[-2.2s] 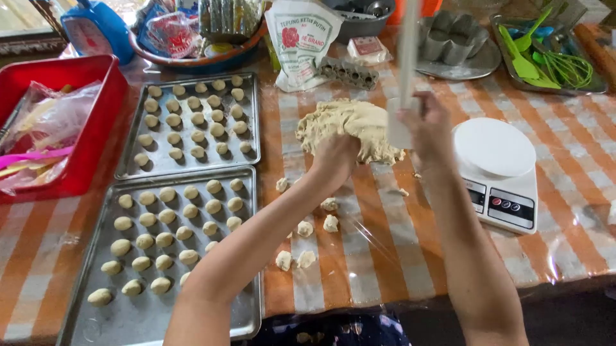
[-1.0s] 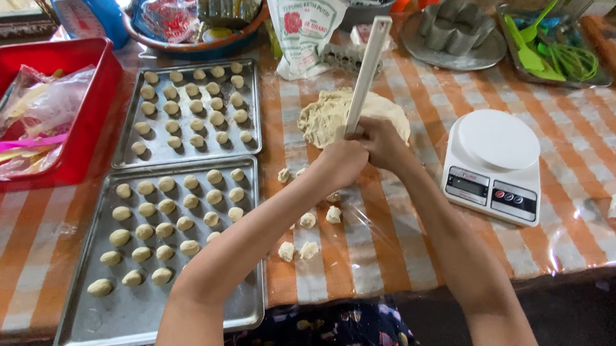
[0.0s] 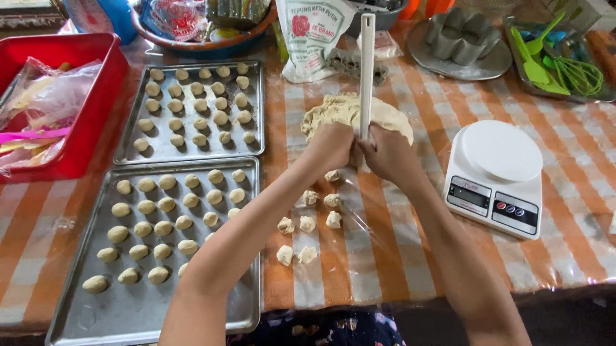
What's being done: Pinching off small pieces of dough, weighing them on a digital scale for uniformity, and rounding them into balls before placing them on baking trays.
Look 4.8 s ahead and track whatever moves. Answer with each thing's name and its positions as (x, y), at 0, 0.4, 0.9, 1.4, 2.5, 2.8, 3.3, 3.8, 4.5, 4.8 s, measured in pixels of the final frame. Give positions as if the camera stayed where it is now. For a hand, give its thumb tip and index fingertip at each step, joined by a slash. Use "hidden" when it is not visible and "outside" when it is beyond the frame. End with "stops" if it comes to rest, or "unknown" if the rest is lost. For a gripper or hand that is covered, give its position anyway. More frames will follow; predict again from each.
white plastic spatula: (367, 86) (410, 81) (403, 88) (351, 97) (433, 129) stops
small dough piece: hidden hidden hidden hidden (399, 119) (445, 129) (508, 143) stops
left hand: (344, 148)/(345, 148) (342, 164)/(338, 157) (326, 143)/(324, 148) (313, 146)/(312, 147) (369, 149)/(373, 124) (286, 130)/(299, 124) (295, 134)/(300, 138) (296, 139)/(298, 140) stops
right hand: (359, 142)/(370, 146) (373, 126)/(379, 133) (349, 132)/(358, 130) (341, 144)/(344, 141) (404, 126)/(401, 117) (508, 137)/(511, 132) (552, 140)/(533, 130) (557, 138)/(544, 133) (545, 151)/(523, 134) (519, 143)/(514, 131)

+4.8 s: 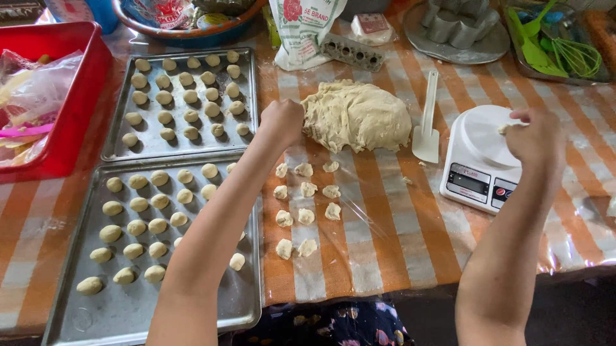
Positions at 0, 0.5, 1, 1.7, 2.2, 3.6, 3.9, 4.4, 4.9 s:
white plastic spatula: (428, 116) (428, 116) (428, 116) (439, 80) (433, 67) (393, 85) (413, 76) (384, 77) (426, 111)
small dough piece: (503, 130) (424, 181) (335, 239) stops
left hand: (284, 132)/(289, 134) (292, 128)/(293, 125) (291, 127)/(295, 124) (344, 138)/(348, 142) (349, 156)/(349, 158) (345, 152)/(344, 150) (352, 147)/(351, 151) (351, 138)/(347, 133) (371, 115)/(365, 98)
right hand: (515, 129)/(510, 117) (357, 223)/(341, 210) (347, 184)/(346, 189) (425, 107)/(431, 105) (386, 102)/(388, 102) (380, 117)/(378, 124) (369, 107)/(370, 116) (374, 123)/(373, 117) (381, 133)/(377, 100)

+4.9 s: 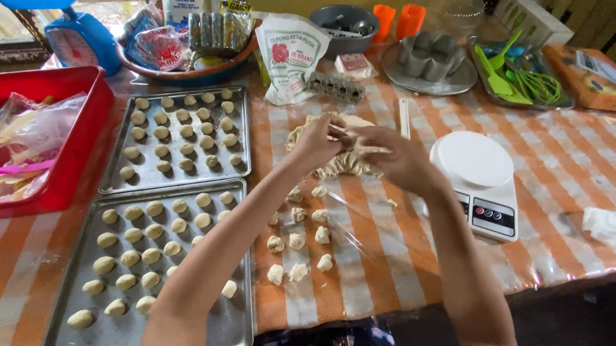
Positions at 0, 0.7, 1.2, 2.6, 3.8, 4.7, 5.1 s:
white plastic spatula: (405, 133) (405, 133) (405, 133) (402, 136) (386, 85) (346, 113) (352, 108)
small dough piece: (348, 140) (478, 147) (342, 189) stops
left hand: (351, 142)/(345, 127) (276, 165)/(279, 167) (278, 166)/(284, 166) (305, 157)/(300, 154) (311, 171)/(310, 174) (305, 169)/(306, 171) (301, 173)/(299, 173)
right hand: (361, 158)/(355, 129) (505, 146)/(491, 134) (518, 155)/(504, 138) (392, 140)/(401, 135) (348, 123)/(358, 107) (329, 146)/(325, 137) (324, 142)/(330, 145)

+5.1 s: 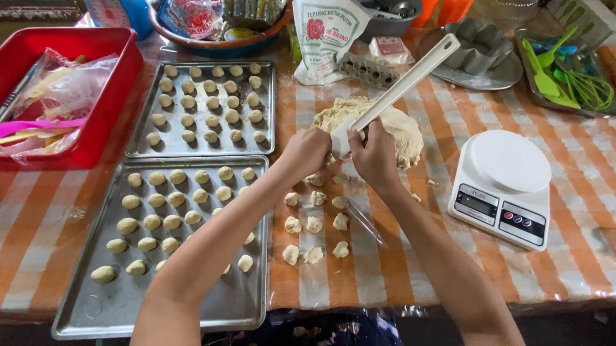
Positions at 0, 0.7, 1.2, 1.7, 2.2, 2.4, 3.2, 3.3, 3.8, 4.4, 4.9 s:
white plastic spatula: (392, 95) (382, 97) (451, 113) (429, 122) (429, 122) (429, 122) (429, 122) (429, 122) (429, 122) (432, 124) (486, 97)
small dough piece: hidden hidden hidden (390, 117) (514, 157) (514, 154) hidden hidden hidden (370, 202) (370, 202)
left hand: (324, 159)/(321, 159) (314, 153)/(311, 153) (346, 131)/(351, 132) (375, 119)/(371, 115) (299, 146)/(306, 148) (298, 143)/(303, 152) (301, 144)/(307, 144) (304, 142)/(307, 143) (311, 150)/(306, 135) (358, 146)/(350, 142) (343, 164)/(340, 165)
right hand: (353, 129)/(359, 133) (352, 135)/(356, 129) (442, 138)/(453, 126) (407, 120)/(397, 116) (518, 149)/(512, 148) (526, 158)/(514, 141) (485, 156)/(492, 152) (442, 153)/(448, 143) (358, 208)/(358, 210) (421, 144)/(438, 124) (415, 114)/(425, 111)

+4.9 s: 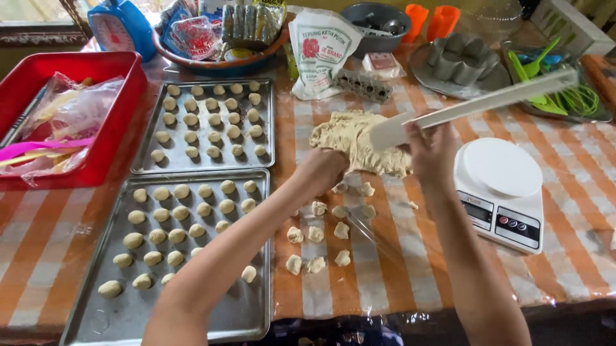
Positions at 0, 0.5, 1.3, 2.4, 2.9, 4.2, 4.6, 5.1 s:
white plastic spatula: (467, 109) (399, 116) (386, 126) (383, 133) (338, 142) (426, 136) stops
small dough piece: hidden hidden hidden hidden hidden (387, 137) (503, 163) (509, 162)
left hand: (340, 173)/(337, 175) (342, 171)/(339, 174) (333, 166)/(327, 163) (314, 161)/(313, 161) (317, 166)/(318, 162) (378, 145)/(383, 133) (296, 149)/(299, 155) (294, 152)/(296, 156)
right hand: (406, 124)/(415, 121) (365, 140)/(371, 136) (350, 143)/(356, 141) (341, 149)/(349, 158) (327, 161)/(333, 168) (402, 143)/(399, 134) (504, 162)/(499, 155) (556, 161)/(539, 146)

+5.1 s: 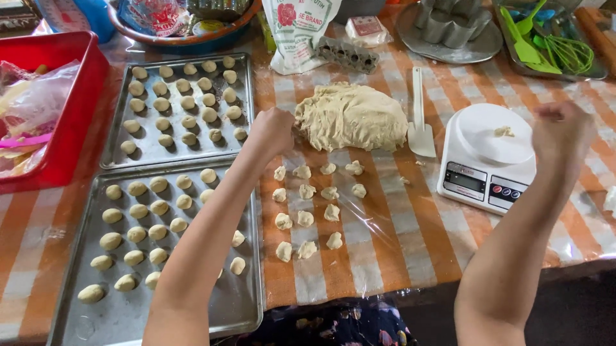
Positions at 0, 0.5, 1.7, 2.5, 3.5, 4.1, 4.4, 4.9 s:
white plastic spatula: (419, 112) (419, 112) (419, 112) (414, 107) (395, 58) (350, 78) (339, 81) (360, 77)
small dough piece: (503, 132) (406, 142) (355, 213) stops
left hand: (277, 136)/(280, 141) (276, 135)/(282, 142) (323, 123)/(330, 117) (323, 138)/(325, 136) (326, 151)/(318, 136) (311, 146)/(310, 147) (298, 147)/(301, 143) (305, 143)/(306, 144)
right hand: (552, 127)/(535, 113) (407, 150)/(406, 128) (344, 147)/(353, 143) (415, 127)/(418, 109) (371, 98)/(380, 89) (323, 121)/(335, 97) (324, 124)/(330, 123) (329, 115)/(335, 123)

